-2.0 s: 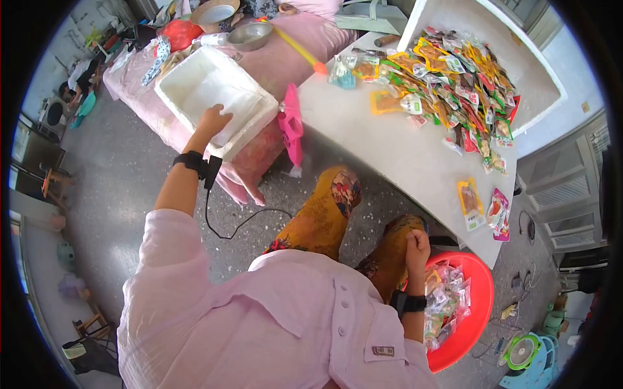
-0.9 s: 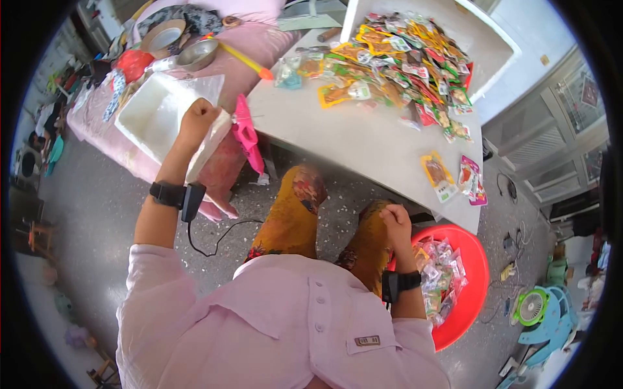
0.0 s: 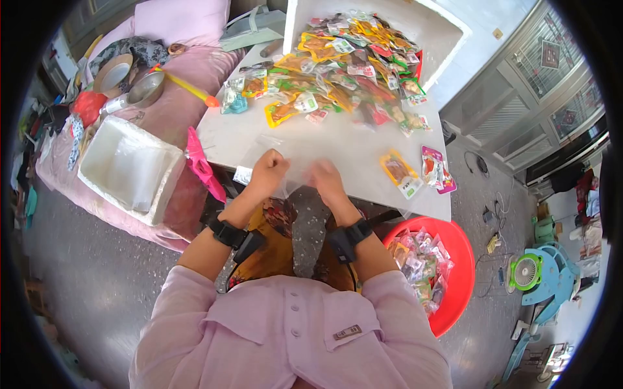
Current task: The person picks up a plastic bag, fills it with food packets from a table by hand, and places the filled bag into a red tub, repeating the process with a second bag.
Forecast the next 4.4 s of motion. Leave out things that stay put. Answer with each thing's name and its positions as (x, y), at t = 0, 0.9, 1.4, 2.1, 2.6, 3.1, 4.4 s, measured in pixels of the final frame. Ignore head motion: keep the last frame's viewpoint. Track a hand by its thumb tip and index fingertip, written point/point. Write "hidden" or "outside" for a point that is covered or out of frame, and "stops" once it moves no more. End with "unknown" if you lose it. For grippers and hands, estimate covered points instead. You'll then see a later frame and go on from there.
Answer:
clear plastic bag: (271, 161) (262, 147) (253, 143) (256, 146) (260, 148) (271, 156) (270, 151)
yellow food packet: (290, 108) (290, 108) (290, 108) (338, 146) (330, 170) (308, 155) (270, 150)
left hand: (287, 162)/(281, 166) (291, 161)/(288, 161) (285, 159)/(285, 159) (290, 164)/(290, 162) (297, 154)/(294, 154) (310, 162)/(307, 160) (299, 165)/(297, 165)
right hand: (311, 161)/(308, 167) (362, 157)/(362, 154) (320, 111)/(321, 112) (356, 157)/(355, 148) (353, 179)/(353, 173) (324, 169)/(322, 166) (347, 120)/(348, 120)

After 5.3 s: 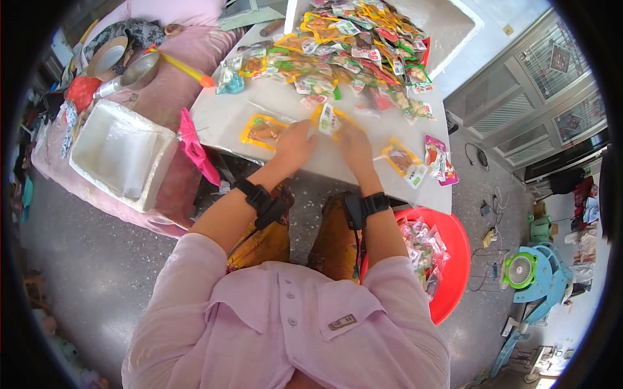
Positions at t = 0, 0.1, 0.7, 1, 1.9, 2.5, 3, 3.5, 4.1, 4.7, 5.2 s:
clear plastic bag: (268, 131) (268, 131) (268, 131) (268, 131) (268, 131) (271, 132) (271, 131) (254, 132) (257, 137) (252, 135) (253, 131)
yellow food packet: (266, 132) (266, 132) (266, 132) (266, 132) (266, 132) (271, 133) (269, 132) (250, 131) (243, 130) (245, 128) (245, 123)
pair of yellow food packets: (336, 122) (338, 121) (337, 152) (326, 167) (332, 169) (346, 168) (327, 164) (312, 156) (276, 146) (251, 140) (250, 135)
left hand: (313, 136)/(308, 122) (320, 131)/(314, 122) (324, 162)/(322, 155) (304, 177)/(307, 168) (327, 198)/(331, 184) (299, 164)/(292, 155) (291, 151)/(288, 153) (283, 147)/(280, 146) (284, 161)/(284, 155) (282, 164)/(281, 162) (281, 164)/(279, 159)
right hand: (342, 138)/(344, 132) (343, 143)/(344, 136) (351, 176)/(342, 176) (343, 186)/(332, 181) (334, 199)/(335, 176) (363, 179)/(361, 171) (345, 171)/(341, 163) (325, 159)/(320, 153) (298, 155)/(300, 153) (326, 135)/(329, 126) (334, 140)/(346, 125)

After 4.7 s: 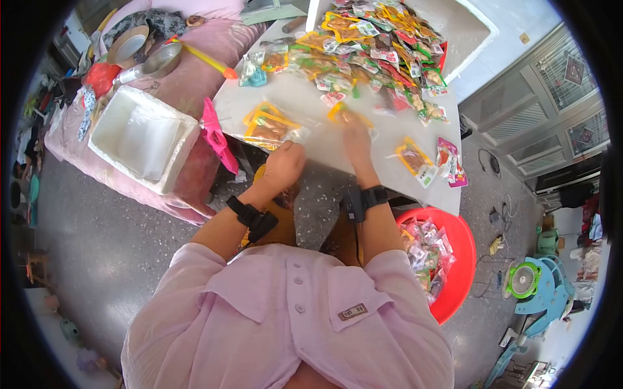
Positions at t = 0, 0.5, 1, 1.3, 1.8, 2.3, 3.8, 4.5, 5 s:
clear plastic bag: (273, 126) (274, 123) (274, 126) (274, 127) (277, 132) (281, 142) (348, 144) (363, 141) (366, 139)
yellow food packet: (350, 119) (355, 114) (336, 145) (337, 152) (327, 163) (300, 158) (347, 147) (358, 143) (360, 142)
left hand: (301, 156)/(300, 154) (300, 156)/(298, 151) (299, 148)/(298, 145) (301, 146)/(299, 145) (303, 158)/(302, 153) (301, 165)/(302, 159) (319, 110)/(315, 109) (334, 123)/(333, 120) (336, 127)/(336, 126)
right hand: (344, 131)/(346, 123) (351, 137)/(363, 123) (341, 163)/(349, 146) (345, 160)/(349, 149) (335, 157)/(333, 150) (322, 170)/(319, 168) (399, 112)/(396, 113) (401, 126)/(399, 124) (404, 126)/(400, 124)

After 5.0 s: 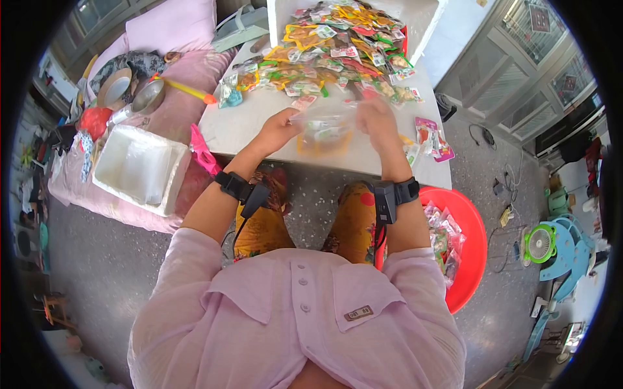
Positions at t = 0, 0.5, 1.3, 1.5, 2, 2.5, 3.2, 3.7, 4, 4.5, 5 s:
clear plastic bag: (326, 126) (320, 168) (427, 228) (423, 231) (413, 226) (425, 212) stops
yellow food packet: (325, 132) (318, 169) (425, 228) (419, 229) (412, 224) hidden hidden hidden hidden hidden hidden
clear plastic bag: hidden hidden hidden hidden hidden hidden (156, 167) (151, 168) (195, 169) (257, 186) (273, 180)
left hand: (302, 123)/(303, 123) (307, 142)/(312, 149) (306, 176)/(310, 178) (283, 183)/(285, 181) (275, 190)/(277, 184) (269, 191)/(269, 183) (155, 173)/(153, 174) (146, 170)/(147, 174) (222, 181)/(219, 185) (284, 202)/(279, 205) (269, 184)/(263, 185)
right hand: (361, 107)/(358, 107) (354, 172)/(364, 137) (439, 232)/(438, 229) (444, 237)/(443, 238) (431, 215)/(431, 216) (373, 200)/(378, 192) (356, 199)/(359, 192) (356, 200)/(359, 193) (327, 196)/(331, 191) (282, 193)/(279, 197) (292, 178)/(289, 182)

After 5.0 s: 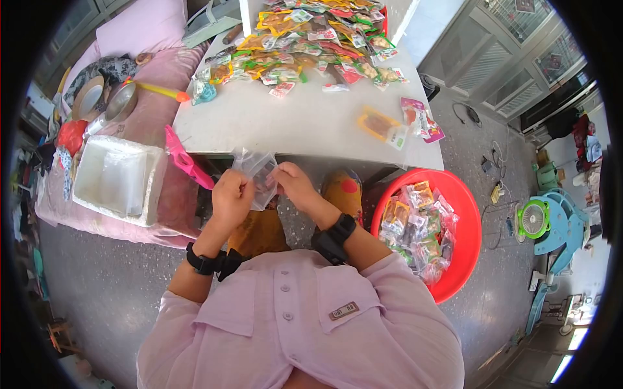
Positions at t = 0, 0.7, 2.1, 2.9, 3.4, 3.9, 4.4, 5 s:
clear plastic bag: (255, 177) (220, 134) (224, 124) (228, 134) (228, 134) (226, 131) (228, 134) (251, 132)
clear packet of dark meat with red label: hidden hidden (300, 112) (288, 118) (299, 138) (314, 131) (299, 133) (265, 127)
left hand: (250, 181)/(244, 184) (240, 142)/(239, 140) (255, 134)/(253, 128) (283, 130)/(292, 126) (278, 135)/(282, 128) (266, 136)/(255, 131) (268, 142)/(266, 143) (291, 151)/(289, 149)
right hand: (275, 172)/(273, 177) (281, 150)/(279, 152) (327, 108)/(324, 113) (286, 138)/(287, 138) (333, 119)/(338, 116) (351, 128)/(350, 129) (331, 127)/(332, 127) (298, 135)/(295, 136)

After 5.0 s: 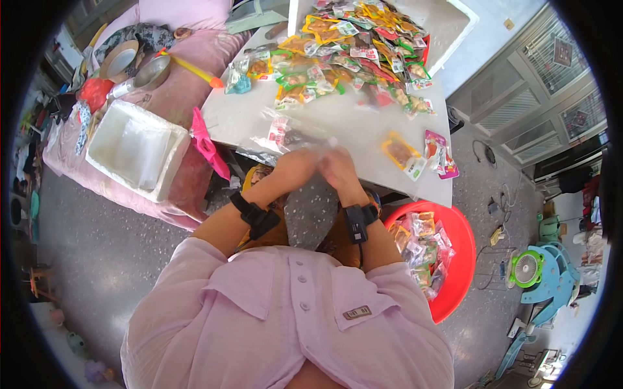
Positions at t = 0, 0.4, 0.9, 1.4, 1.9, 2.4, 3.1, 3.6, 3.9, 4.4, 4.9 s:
clear plastic bag: (282, 138) (272, 135) (273, 131) (271, 135) (270, 134) (270, 134) (276, 132) (276, 132) (276, 136) (279, 136) (273, 139)
clear packet of dark meat with red label: (295, 135) (279, 128) (275, 130) (273, 132) (272, 131) (272, 132) (274, 133) (274, 133) (275, 134) (274, 134) (268, 135)
clear packet of dark meat with red label: hidden (369, 96) (368, 92) (351, 116) (334, 122) (326, 125) (333, 149) (343, 184) (351, 165) (334, 159) (282, 144)
left hand: (314, 163)/(314, 161) (305, 159)/(301, 157) (306, 154)/(303, 157) (304, 155)/(300, 155) (302, 156)/(299, 155) (302, 158)/(299, 159) (327, 163)/(329, 155) (314, 169)/(312, 160) (309, 161)/(304, 154) (306, 155)/(303, 153) (303, 161)/(300, 159)
right hand: (324, 149)/(321, 149) (350, 124)/(351, 127) (361, 104)/(373, 104) (338, 132)/(341, 127) (342, 133)/(343, 123) (336, 140)/(343, 129) (344, 162)/(345, 162) (373, 176)/(371, 172) (380, 174)/(379, 173) (358, 169)/(356, 169) (306, 161)/(304, 169)

